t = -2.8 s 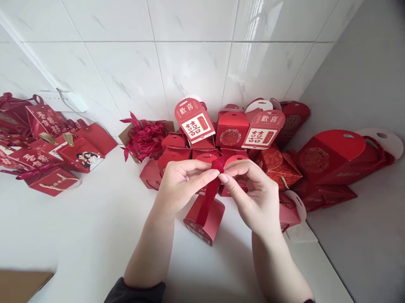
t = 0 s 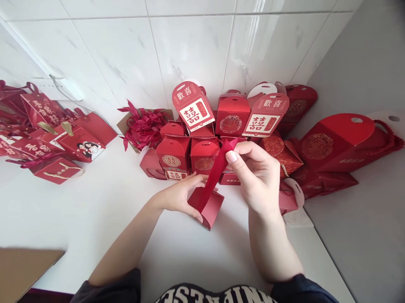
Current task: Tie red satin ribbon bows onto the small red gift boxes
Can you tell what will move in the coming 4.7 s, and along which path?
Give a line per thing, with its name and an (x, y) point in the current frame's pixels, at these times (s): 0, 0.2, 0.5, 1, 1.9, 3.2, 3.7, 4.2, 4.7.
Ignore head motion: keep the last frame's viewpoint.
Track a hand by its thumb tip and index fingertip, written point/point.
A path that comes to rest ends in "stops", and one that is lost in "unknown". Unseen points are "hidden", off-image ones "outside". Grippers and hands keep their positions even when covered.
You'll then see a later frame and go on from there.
red satin ribbon: (215, 174) (216, 172) (219, 169) (219, 167) (224, 170) (229, 178) (234, 175) (226, 171) (247, 167)
left hand: (205, 226)/(220, 181) (210, 218)/(219, 185) (210, 215)/(216, 196) (214, 205)/(217, 198) (206, 195)/(204, 194) (215, 206)/(220, 198) (220, 212)/(221, 197) (213, 203)/(217, 204) (211, 195)/(213, 198)
right hand: (228, 153)/(229, 161) (228, 153)/(229, 161) (232, 150)/(231, 157) (228, 148)/(230, 157) (237, 162)/(240, 174) (241, 169)/(244, 176) (249, 162)/(251, 170) (240, 160)/(242, 169) (277, 151)/(276, 164)

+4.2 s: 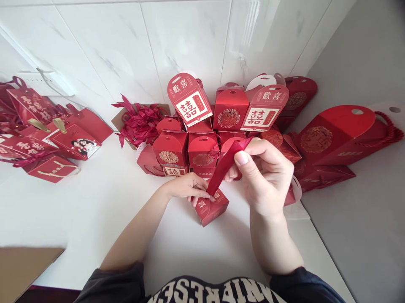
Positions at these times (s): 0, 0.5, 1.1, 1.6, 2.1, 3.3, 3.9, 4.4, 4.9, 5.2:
small red gift box: (211, 205) (208, 205) (211, 202) (212, 200) (215, 201) (218, 204) (218, 202) stops
red satin ribbon: (223, 167) (244, 162) (210, 163) (232, 163) (200, 173) (207, 179) (212, 183) (215, 184) stops
left hand: (210, 198)/(214, 200) (209, 191)/(211, 194) (216, 198)/(216, 202) (212, 191)/(214, 193) (215, 195)/(216, 198) (220, 194)/(222, 194) (222, 188)/(221, 196) (222, 183)/(221, 195) stops
right hand: (237, 154)/(239, 164) (274, 145)/(274, 158) (219, 138)/(220, 148) (253, 149)/(256, 163) (224, 172)/(217, 177) (207, 183)/(210, 190) (216, 177)/(216, 184) (226, 180)/(229, 183) (231, 188)/(221, 186) (231, 185)/(222, 188)

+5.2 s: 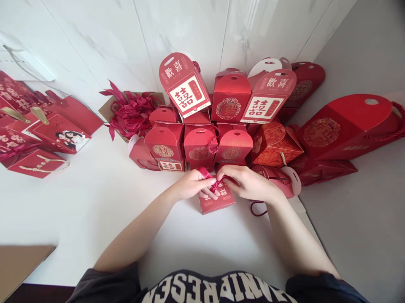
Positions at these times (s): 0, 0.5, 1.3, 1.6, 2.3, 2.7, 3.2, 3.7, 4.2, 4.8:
red satin ribbon: (213, 181) (213, 181) (215, 189) (216, 192) (206, 194) (203, 193) (204, 194) (206, 192) (208, 189) (212, 188)
left hand: (221, 179)/(220, 189) (220, 180)/(220, 190) (222, 188)/(222, 188) (219, 195)/(220, 190) (205, 188)/(212, 186) (205, 186)/(207, 189) (205, 187)/(208, 190) stops
right hand: (229, 180)/(220, 184) (227, 179)/(221, 178) (231, 211)/(231, 221) (225, 207)/(223, 204) (219, 189)/(213, 187) (215, 186)/(211, 187) (224, 187)/(218, 186) (216, 189)/(221, 187) (227, 180)/(224, 172) (232, 179)/(229, 183)

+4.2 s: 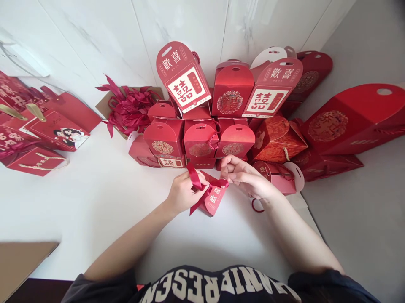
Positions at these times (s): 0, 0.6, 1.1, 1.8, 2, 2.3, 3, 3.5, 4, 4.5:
red satin ribbon: (208, 186) (213, 184) (211, 184) (210, 187) (207, 186) (206, 188) (205, 192) (202, 192) (205, 190) (205, 189)
left hand: (206, 184)/(206, 186) (207, 185)/(207, 187) (207, 185)/(207, 185) (205, 190)/(208, 187) (199, 194)/(201, 191) (192, 201)/(198, 201) (185, 204)/(192, 206) (137, 179)/(159, 200) (198, 199)/(188, 191) (194, 191)/(197, 191)
right hand: (228, 177)/(225, 168) (233, 175)/(230, 180) (215, 186)/(213, 185) (217, 185)/(225, 188) (219, 186)/(227, 187) (218, 189)/(224, 187) (219, 187)/(229, 189) (224, 184)/(229, 189) (217, 185)/(224, 191) (216, 186)/(223, 193)

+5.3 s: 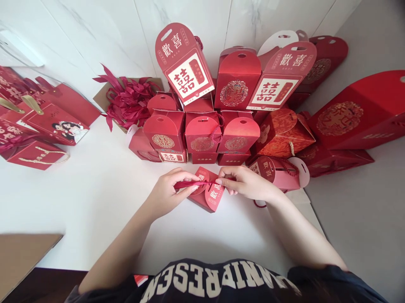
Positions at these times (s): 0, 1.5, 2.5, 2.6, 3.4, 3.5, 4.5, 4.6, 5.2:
red satin ribbon: (204, 183) (217, 183) stops
left hand: (195, 185)/(199, 181) (240, 225)/(231, 222) (251, 239)/(238, 227) (250, 237)/(237, 226) (252, 239)/(238, 224) (252, 237)/(239, 223) (256, 240)/(248, 224) (256, 237)/(246, 220) (246, 226)/(227, 209)
right hand: (218, 181)/(225, 188) (237, 215)/(234, 215) (240, 229)/(238, 224) (242, 230)/(239, 225) (242, 225)/(241, 223) (240, 225)/(243, 222) (248, 210)/(245, 208) (255, 212)/(250, 209) (248, 213)/(240, 216)

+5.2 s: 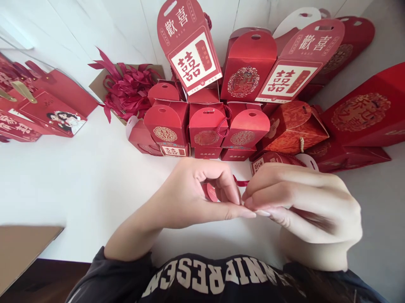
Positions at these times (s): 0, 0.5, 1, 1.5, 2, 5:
left hand: (260, 228)/(237, 209) (262, 230)/(240, 214) (268, 238)/(245, 218) (257, 215)/(240, 214) (224, 173)/(223, 182) (198, 159)/(194, 149)
right hand: (260, 214)/(252, 218) (260, 220)/(260, 224) (262, 227)/(261, 227) (261, 216)/(257, 217) (243, 182)/(235, 184) (261, 191)/(251, 178)

